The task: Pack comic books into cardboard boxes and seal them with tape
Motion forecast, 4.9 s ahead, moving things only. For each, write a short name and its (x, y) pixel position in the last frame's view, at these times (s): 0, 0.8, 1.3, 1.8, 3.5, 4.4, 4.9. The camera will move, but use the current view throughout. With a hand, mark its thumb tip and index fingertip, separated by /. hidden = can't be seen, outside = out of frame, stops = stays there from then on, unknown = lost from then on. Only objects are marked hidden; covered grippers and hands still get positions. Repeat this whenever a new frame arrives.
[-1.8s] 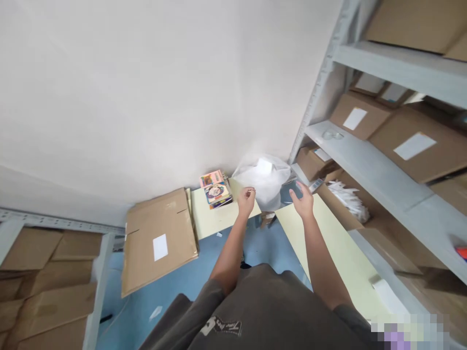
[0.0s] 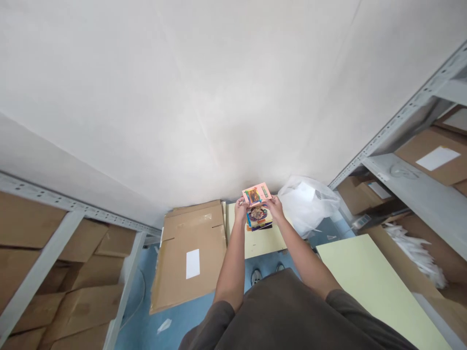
small pink comic book: (256, 194) (391, 260) outside outside outside (376, 254) (366, 238)
left hand: (250, 201)/(245, 199) (376, 254)/(369, 247) (459, 323)/(445, 307) (457, 321)/(463, 312) outside (370, 247)/(369, 244) (360, 236)/(361, 232)
right hand: (266, 199)/(267, 197) (416, 272)/(412, 268) outside outside outside unknown

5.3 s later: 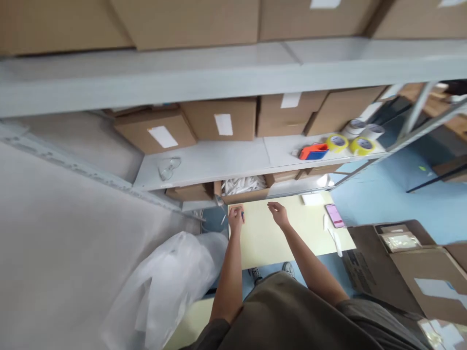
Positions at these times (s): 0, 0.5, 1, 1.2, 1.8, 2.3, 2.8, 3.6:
orange and blue tape dispenser: (314, 152) (314, 152) (311, 150) (310, 150) (321, 201) (315, 227) (319, 227) (319, 227)
left hand: (241, 206)/(241, 209) (299, 187)/(299, 189) (303, 185)/(302, 189) (299, 188)/(298, 191) (300, 208)/(301, 210) (293, 230)/(292, 230) (289, 224)/(290, 224) outside/(245, 346)
right hand: (270, 206)/(268, 204) (328, 186)/(325, 181) (317, 154)/(312, 147) (312, 156)/(310, 151) (324, 208)/(323, 204) (319, 235)/(315, 229) (318, 214)/(315, 206) (254, 297)/(240, 280)

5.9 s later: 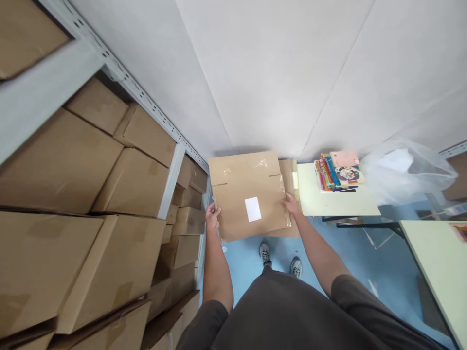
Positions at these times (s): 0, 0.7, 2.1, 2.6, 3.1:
cardboard box with white label: (250, 195) (264, 179) outside outside outside
left hand: (222, 206)/(216, 203) (233, 191)/(226, 187) outside outside outside

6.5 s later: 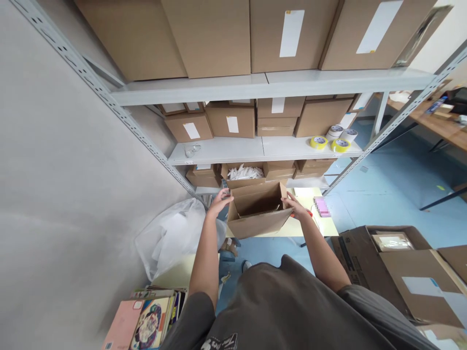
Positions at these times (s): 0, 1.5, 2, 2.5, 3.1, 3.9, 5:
cardboard box with white label: (260, 209) (261, 209) (262, 210) (260, 210) (261, 212) (263, 215) (267, 219)
left hand: (233, 198)/(232, 189) (231, 198)/(238, 201) (232, 223)/(238, 203) (241, 203)/(232, 196) (240, 201)/(236, 196) (240, 209)/(234, 202) (248, 210)/(242, 204)
right hand: (281, 198)/(286, 191) (282, 199)/(286, 194) (283, 198)/(286, 193) (284, 197)/(283, 196) (284, 202)/(284, 199) (287, 207)/(285, 204) (288, 210)/(287, 207)

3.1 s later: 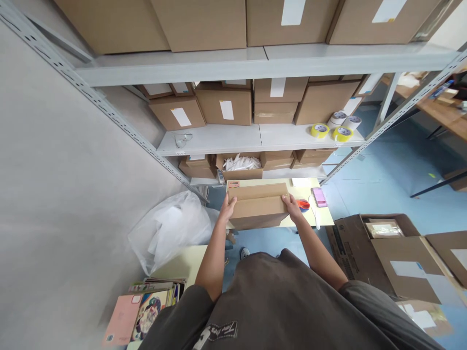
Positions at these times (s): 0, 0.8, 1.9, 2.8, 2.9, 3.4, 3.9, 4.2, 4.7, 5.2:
orange and blue tape dispenser: (302, 205) (302, 205) (302, 205) (300, 201) (301, 199) (312, 192) (294, 200) (293, 197) (289, 200) (294, 198)
cardboard box with white label: (258, 205) (261, 209) (264, 211) (260, 206) (260, 206) (266, 207) (277, 209) (276, 209) (275, 212) (281, 211)
left hand: (237, 195)/(232, 189) (236, 202)/(230, 195) (245, 204)/(238, 197) (246, 201)/(237, 203) (247, 202)/(237, 203) (252, 203)/(245, 201) (265, 203)/(254, 198) (268, 200)/(256, 195) (271, 201)/(256, 192) (271, 202)/(258, 196)
right hand: (283, 195)/(282, 192) (285, 200)/(284, 197) (286, 203)/(284, 199) (297, 207)/(297, 204) (298, 205)/(298, 204) (310, 197)/(309, 196) (291, 202)/(291, 203) (292, 200)/(295, 201) (287, 202)/(290, 204) (292, 200)/(292, 202)

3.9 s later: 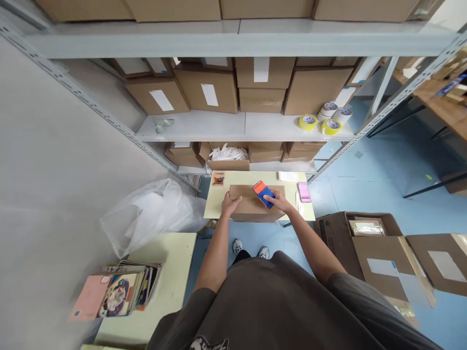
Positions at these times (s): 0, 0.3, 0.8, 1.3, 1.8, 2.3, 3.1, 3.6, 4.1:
orange and blue tape dispenser: (264, 194) (266, 192) (264, 195) (268, 193) (268, 194) (269, 195) (261, 193) (253, 195) (252, 194)
left hand: (242, 196)/(233, 191) (246, 193)/(235, 188) (248, 195)/(235, 185) (249, 195)/(237, 189) (250, 195)/(236, 187) (255, 184)/(256, 191) (232, 187)/(234, 190) (237, 196)/(236, 200) unknown
right hand: (263, 197)/(265, 198) (265, 194)/(269, 196) (259, 197)/(265, 199) (266, 194)/(269, 197) (266, 197)/(272, 197) (267, 199)/(274, 198) (260, 198)/(267, 197) (252, 199)/(261, 197) (250, 199)/(260, 197)

